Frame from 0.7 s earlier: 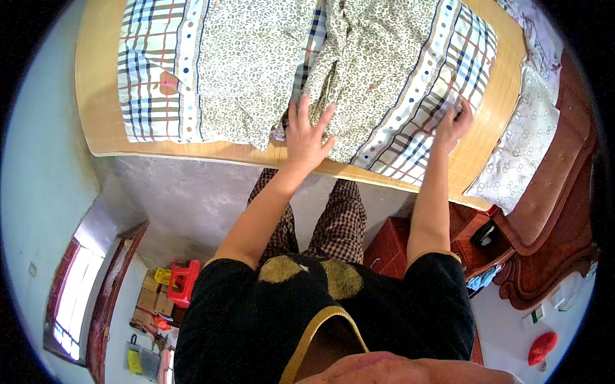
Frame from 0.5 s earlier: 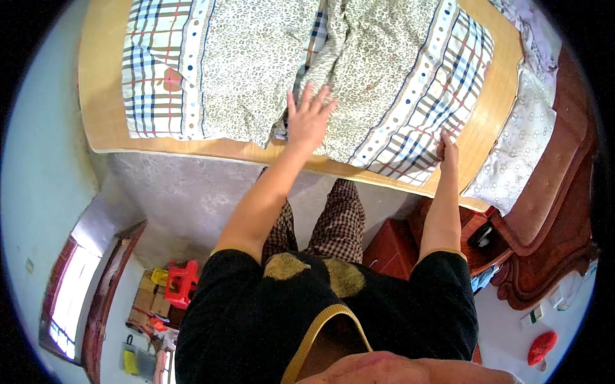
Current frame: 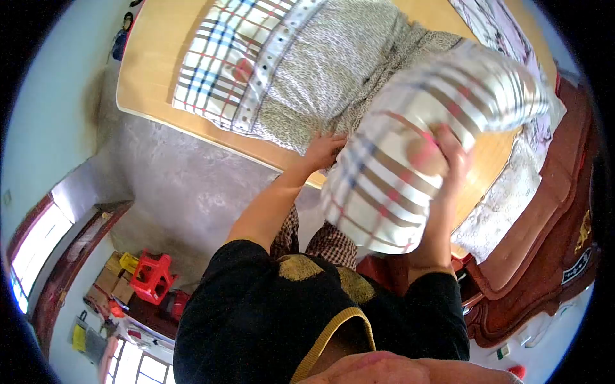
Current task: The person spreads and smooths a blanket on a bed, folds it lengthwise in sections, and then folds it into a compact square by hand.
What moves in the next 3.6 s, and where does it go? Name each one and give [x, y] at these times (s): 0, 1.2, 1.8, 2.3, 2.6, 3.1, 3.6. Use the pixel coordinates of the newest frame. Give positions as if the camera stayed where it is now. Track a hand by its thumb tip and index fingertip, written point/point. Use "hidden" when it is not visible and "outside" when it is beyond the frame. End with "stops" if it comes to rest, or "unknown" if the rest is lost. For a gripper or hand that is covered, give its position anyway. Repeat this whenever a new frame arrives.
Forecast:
plaid and leopard-print blanket: [360, 101] [290, 55] [278, 61] [251, 20] [262, 8] [275, 17] [256, 10]
left hand: [336, 148]/[346, 134] [195, 59]/[184, 55] [206, 109]/[196, 104] [220, 60]/[219, 60] [254, 38]/[253, 42] [185, 8]/[178, 10] [222, 35]/[227, 37]
right hand: [441, 134]/[438, 116] [348, 86]/[362, 84] [340, 92]/[353, 90] outside [288, 36]/[309, 21] [281, 29]/[293, 25] [300, 56]/[304, 56]

